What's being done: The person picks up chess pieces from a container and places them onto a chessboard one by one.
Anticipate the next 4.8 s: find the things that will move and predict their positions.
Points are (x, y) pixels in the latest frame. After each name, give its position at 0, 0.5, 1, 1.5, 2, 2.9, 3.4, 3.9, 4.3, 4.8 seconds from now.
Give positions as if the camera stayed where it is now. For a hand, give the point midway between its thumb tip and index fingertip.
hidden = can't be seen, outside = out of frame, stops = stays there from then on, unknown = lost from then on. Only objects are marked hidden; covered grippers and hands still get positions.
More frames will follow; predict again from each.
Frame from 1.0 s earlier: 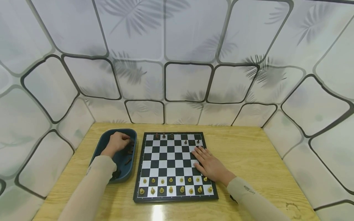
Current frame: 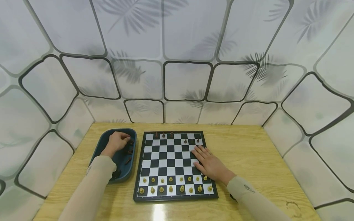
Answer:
dark brown chess rook: (129, 140) (130, 140) (127, 136) (128, 130) (134, 127) (148, 129) (148, 132) (149, 134) stops
left hand: (130, 138) (129, 140) (128, 135) (132, 128) (138, 127) (151, 130) (151, 133) stops

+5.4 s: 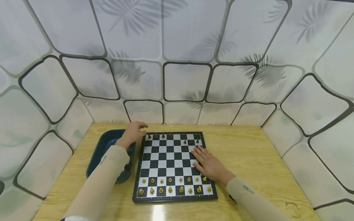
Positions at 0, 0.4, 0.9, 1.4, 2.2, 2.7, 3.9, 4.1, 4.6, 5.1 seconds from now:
dark brown chess pawn: (123, 140) (123, 140) (123, 140) (123, 140) (122, 141) (121, 141) (129, 123) (135, 122) (150, 126) (165, 132)
left hand: (147, 129) (135, 126) (125, 133) (122, 137) (122, 142) (121, 142) (134, 124) (140, 124) (155, 126) (169, 134)

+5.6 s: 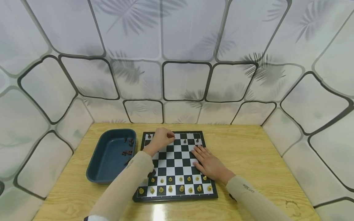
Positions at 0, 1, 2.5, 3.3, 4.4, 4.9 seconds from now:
dark brown chess pawn: (171, 136) (176, 141) stops
left hand: (175, 138) (178, 142) (156, 126) (129, 136) (130, 142) (130, 144)

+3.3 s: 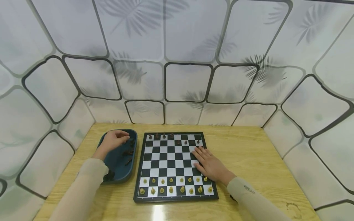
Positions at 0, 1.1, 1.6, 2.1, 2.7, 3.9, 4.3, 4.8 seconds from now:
dark brown chess bishop: (132, 145) (132, 145) (132, 144) (131, 142) (129, 135) (148, 123) (158, 124) (167, 126)
left hand: (130, 136) (131, 143) (131, 144) (132, 141) (133, 133) (154, 122) (164, 122) (174, 126)

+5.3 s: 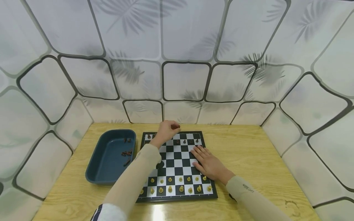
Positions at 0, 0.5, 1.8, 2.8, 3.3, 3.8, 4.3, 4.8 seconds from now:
dark brown chess bishop: (175, 127) (181, 130) (182, 133) stops
left hand: (181, 128) (184, 131) (185, 135) (185, 135) (184, 128) (168, 122) (145, 124) (133, 133)

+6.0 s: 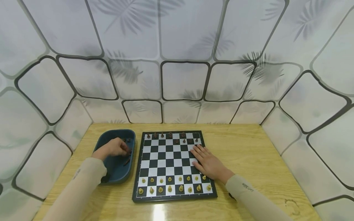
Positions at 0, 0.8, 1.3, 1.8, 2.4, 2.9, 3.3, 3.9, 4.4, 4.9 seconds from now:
dark brown chess knight: (126, 153) (125, 149) (123, 142) (120, 135) (123, 129) (132, 126) (146, 125) (163, 124) (179, 126) (190, 127)
left hand: (127, 154) (128, 149) (128, 143) (127, 136) (131, 129) (139, 127) (153, 126) (169, 126) (184, 129) (194, 129)

